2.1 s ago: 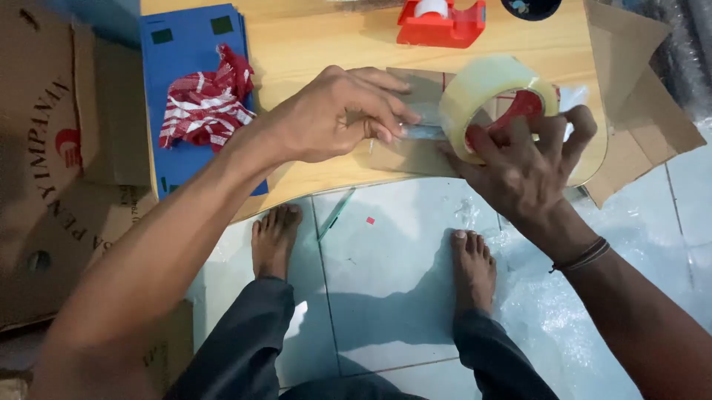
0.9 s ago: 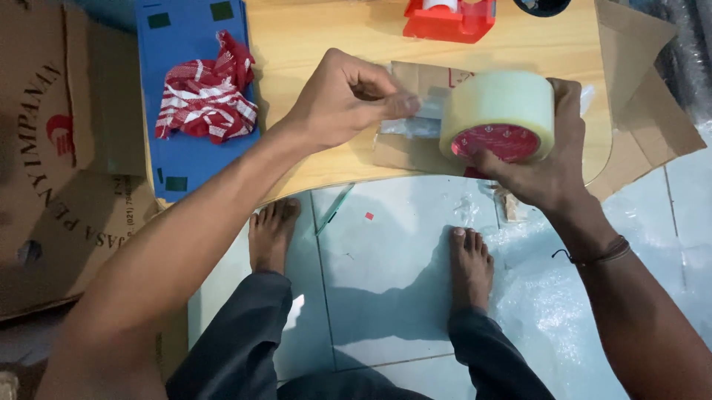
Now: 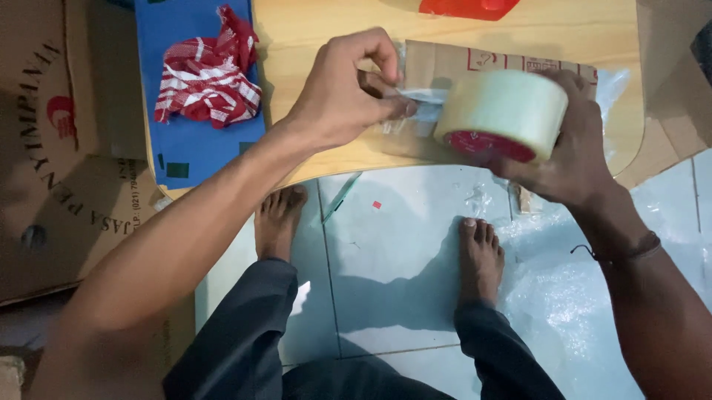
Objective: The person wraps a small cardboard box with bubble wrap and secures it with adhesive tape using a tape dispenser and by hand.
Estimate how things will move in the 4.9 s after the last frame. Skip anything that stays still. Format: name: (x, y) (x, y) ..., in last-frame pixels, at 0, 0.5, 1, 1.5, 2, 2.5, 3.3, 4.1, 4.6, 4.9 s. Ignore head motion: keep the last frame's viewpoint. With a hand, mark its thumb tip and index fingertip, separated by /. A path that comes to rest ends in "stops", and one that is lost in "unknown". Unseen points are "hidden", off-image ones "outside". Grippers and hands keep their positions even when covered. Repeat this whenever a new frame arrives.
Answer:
clear packing tape roll: (502, 116) (502, 103) (504, 103) (498, 101) (502, 104) (502, 107) (502, 112) (501, 116) (527, 121) (560, 113)
left hand: (408, 113)/(386, 85) (397, 99)/(369, 81) (399, 101)/(368, 90) (397, 105)/(374, 98) (399, 109)/(392, 106) (399, 119)/(404, 104) (396, 121)/(382, 117) (379, 123)/(400, 127) (394, 128)/(412, 122) (396, 132)/(402, 129)
right hand: (480, 178)/(509, 75) (489, 155)/(513, 73) (520, 141)/(539, 79) (512, 141)/(531, 78) (509, 147)/(533, 75) (512, 148)/(535, 75) (500, 161)/(528, 74) (485, 162)/(534, 87) (543, 169)/(575, 100) (572, 157)/(594, 88)

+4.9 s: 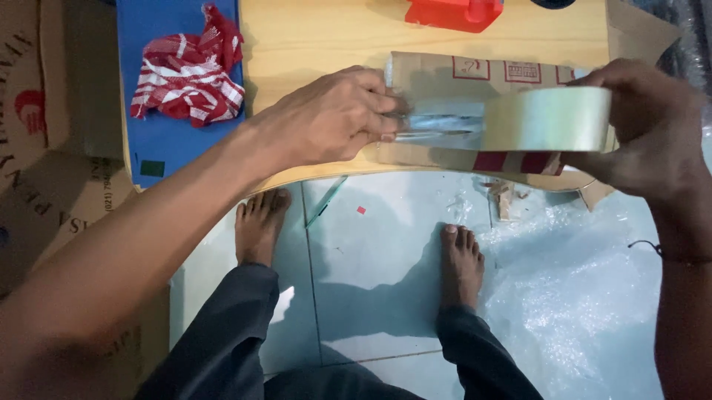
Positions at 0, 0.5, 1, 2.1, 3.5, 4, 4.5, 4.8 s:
clear packing tape roll: (545, 120) (615, 114) (597, 122) (588, 178) (622, 114) (613, 93) (614, 91) (616, 85)
left hand: (388, 136)/(393, 134) (378, 130)/(400, 124) (378, 134)/(398, 128) (374, 143)/(388, 136) (388, 153)/(389, 148) (408, 155)/(387, 148) (419, 135)/(420, 110) (422, 135)/(422, 113)
right hand: (556, 163)/(577, 97) (608, 144)/(642, 83) (589, 151)/(633, 111) (571, 200)/(614, 149) (594, 126)/(627, 86) (591, 82)/(650, 60) (603, 83)/(657, 59) (609, 70)/(665, 36)

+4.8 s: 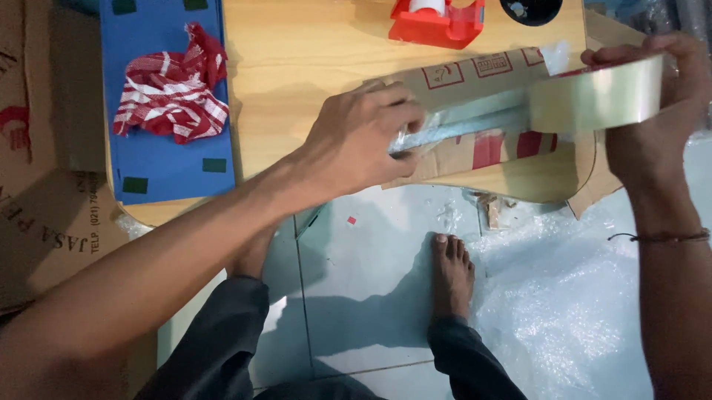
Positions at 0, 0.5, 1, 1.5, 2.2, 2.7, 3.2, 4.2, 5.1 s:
left hand: (410, 149)/(409, 127) (412, 162)/(409, 134) (415, 163)/(404, 123) (400, 167)/(409, 157) (402, 167)/(405, 161) (427, 139)/(427, 136) (414, 145)/(423, 122) (449, 125)/(424, 118) (464, 151)/(418, 105)
right hand: (588, 83)/(638, 51) (581, 83)/(608, 65) (589, 75)/(570, 73) (574, 71)/(575, 61) (600, 54)/(639, 44) (589, 64)/(636, 49) (590, 67)/(635, 51) (604, 75)/(630, 56) (598, 76)/(623, 56)

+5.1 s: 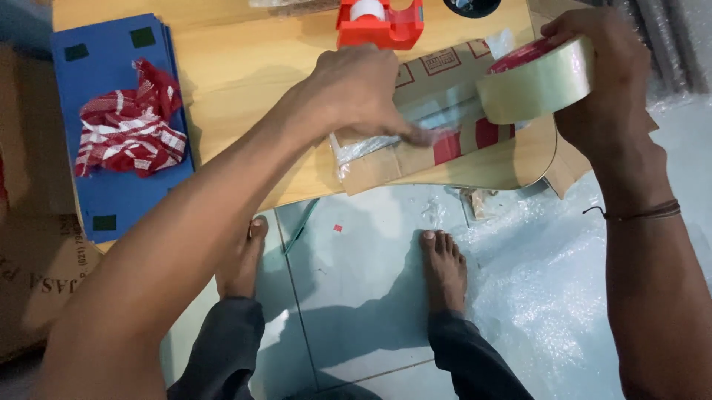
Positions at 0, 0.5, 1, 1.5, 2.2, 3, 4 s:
clear packing tape roll: (535, 80) (532, 78) (530, 79) (527, 80) (524, 80) (554, 74) (555, 54)
left hand: (422, 147)/(371, 107) (428, 139)/(377, 99) (427, 132)/(374, 101) (415, 113)/(368, 114) (433, 124)/(398, 90) (441, 135)/(403, 94) (439, 106)/(399, 104)
right hand: (541, 58)/(556, 36) (536, 53)/(547, 34) (538, 59)/(549, 35) (535, 62)/(546, 35) (535, 62)/(544, 35) (570, 48)/(571, 37) (562, 48)/outside

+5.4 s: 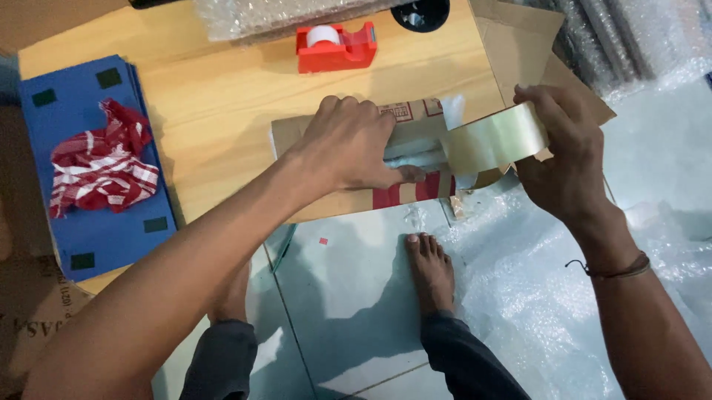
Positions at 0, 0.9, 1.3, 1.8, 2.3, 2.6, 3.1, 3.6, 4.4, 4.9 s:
teal utility knife: (285, 247) (285, 247) (285, 247) (285, 247) (285, 247) (285, 247) (285, 247) (285, 247) (400, 276) (425, 172)
left hand: (412, 178)/(372, 139) (414, 183)/(372, 149) (431, 170)/(381, 135) (438, 164)/(384, 135) (416, 137)/(384, 121) (420, 142)/(386, 124) (417, 134)/(397, 126) (310, 309)/(299, 301) (382, 284)/(379, 278) (392, 158)/(401, 163)
right hand: (514, 144)/(518, 94) (519, 146)/(527, 106) (517, 143)/(523, 102) (510, 148)/(522, 103) (511, 151)/(523, 103) (514, 153)/(524, 104) (515, 148)/(525, 100) (512, 134)/(528, 93) (514, 142)/(522, 97) (514, 148)/(526, 101)

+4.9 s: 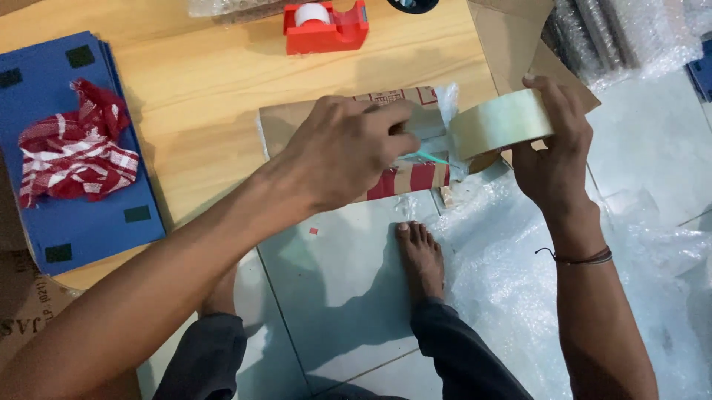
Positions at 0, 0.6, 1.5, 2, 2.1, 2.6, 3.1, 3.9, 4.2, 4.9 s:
clear packing tape roll: (502, 124) (499, 126) (500, 126) (574, 110) (592, 119) (599, 157) (577, 158) (514, 105) (518, 94) (515, 109)
teal utility knife: (421, 156) (430, 127) (402, 79) (380, 77) (379, 84) (427, 215) (454, 189) (255, 96) (241, 96) (235, 90)
left hand: (386, 141)/(395, 146) (397, 109)/(392, 120) (363, 61)/(371, 73) (352, 81)/(360, 69) (360, 91)/(366, 65) (427, 171)/(439, 155) (420, 164)/(448, 150) (227, 115)/(223, 85) (214, 113)/(210, 88) (200, 107)/(194, 71)
right hand: (512, 131)/(526, 81) (506, 133)/(523, 82) (511, 134)/(526, 81) (585, 108)/(604, 79) (600, 117)/(621, 91) (611, 138)/(630, 121) (599, 139)/(607, 124) (531, 108)/(522, 107) (534, 104)/(523, 102) (543, 110)/(520, 122)

